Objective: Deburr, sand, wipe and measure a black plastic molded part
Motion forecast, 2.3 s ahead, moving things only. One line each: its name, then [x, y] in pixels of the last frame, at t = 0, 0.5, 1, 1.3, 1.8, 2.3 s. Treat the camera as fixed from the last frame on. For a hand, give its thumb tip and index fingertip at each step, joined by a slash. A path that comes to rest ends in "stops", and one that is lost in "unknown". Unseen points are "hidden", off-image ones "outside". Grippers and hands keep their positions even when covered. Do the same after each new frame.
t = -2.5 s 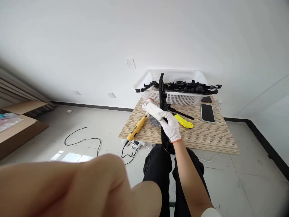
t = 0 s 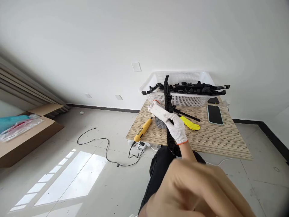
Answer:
long black plastic molded part: [168, 112] [170, 109] [168, 109] [169, 105] [164, 102] [163, 102]
white and grey sanding block: [160, 112] [162, 113] [160, 113] [160, 113] [156, 115] [154, 116]
right hand: [165, 120]/[164, 116] [165, 119]/[164, 116] [165, 119]/[163, 116] [163, 120]/[162, 117] [160, 123]/[157, 119] [159, 123]/[157, 120]

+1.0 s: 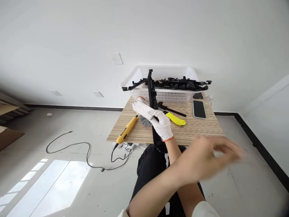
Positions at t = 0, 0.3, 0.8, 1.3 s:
long black plastic molded part: [154, 105] [154, 102] [149, 99] [148, 99]
white and grey sanding block: [145, 110] [145, 110] [140, 113] [139, 114]
right hand: [150, 117]/[148, 114] [148, 117]/[147, 115] [146, 121]/[142, 117] [145, 121]/[142, 118]

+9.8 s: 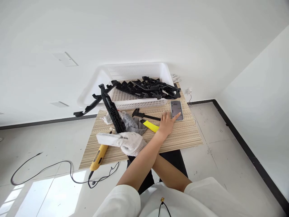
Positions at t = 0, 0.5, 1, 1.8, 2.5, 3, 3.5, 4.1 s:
long black plastic molded part: hidden hidden hidden [122, 118] [124, 113] [125, 112] [125, 112] [127, 105]
white and grey sanding block: hidden hidden hidden [110, 142] [130, 153] [132, 153] [129, 159] [144, 131]
left hand: [169, 122]/[179, 111] [169, 123]/[177, 112] [132, 155]/[125, 154] [139, 159]/[142, 159] [135, 150]/[133, 148] [137, 150]/[134, 147] [137, 150]/[134, 147] [135, 144]/[131, 144]

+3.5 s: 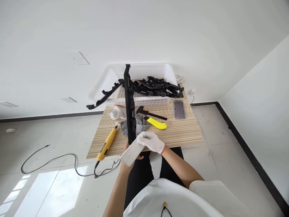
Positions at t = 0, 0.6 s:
long black plastic molded part: [131, 108] [133, 101]
white and grey sanding block: [133, 151] [147, 127]
right hand: [140, 135]/[142, 138] [148, 130]/[151, 125]

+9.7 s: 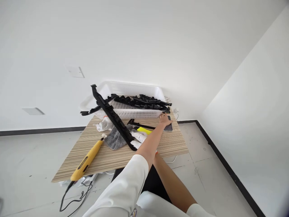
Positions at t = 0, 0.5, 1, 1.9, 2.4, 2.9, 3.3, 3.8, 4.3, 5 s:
long black plastic molded part: hidden hidden [111, 121] [121, 122] [122, 121] [123, 120] [124, 121] [120, 120] stops
white and grey sanding block: hidden hidden [137, 136] [134, 135] [114, 140] [118, 131] [128, 134] [144, 133] [122, 177] [140, 151]
left hand: [173, 122]/[166, 114] [173, 119]/[169, 115] [127, 140]/[111, 136] [120, 142]/[120, 133] [117, 141]/[125, 144] [116, 141]/[126, 142] [116, 141]/[127, 141] [115, 140]/[123, 138] stops

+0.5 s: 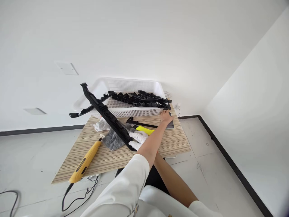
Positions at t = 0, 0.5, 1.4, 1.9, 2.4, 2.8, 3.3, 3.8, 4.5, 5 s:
long black plastic molded part: hidden [106, 123] [118, 123] [119, 122] [118, 120] [120, 122] [116, 121] [117, 122] [117, 121] [114, 123]
white and grey sanding block: hidden [136, 137] [132, 136] [110, 143] [113, 133] [124, 136] [142, 134] [121, 180] [139, 153] [126, 167]
left hand: [174, 117]/[169, 112] [124, 142]/[108, 138] [117, 144]/[117, 134] [114, 144]/[123, 145] [113, 144]/[124, 144] [112, 144]/[125, 143] [113, 142]/[121, 140] stops

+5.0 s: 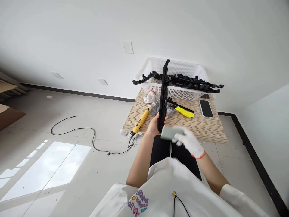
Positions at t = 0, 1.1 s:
white and grey sanding block: [172, 133] [165, 68]
right hand: [175, 138]/[172, 131] [169, 77]/[168, 68]

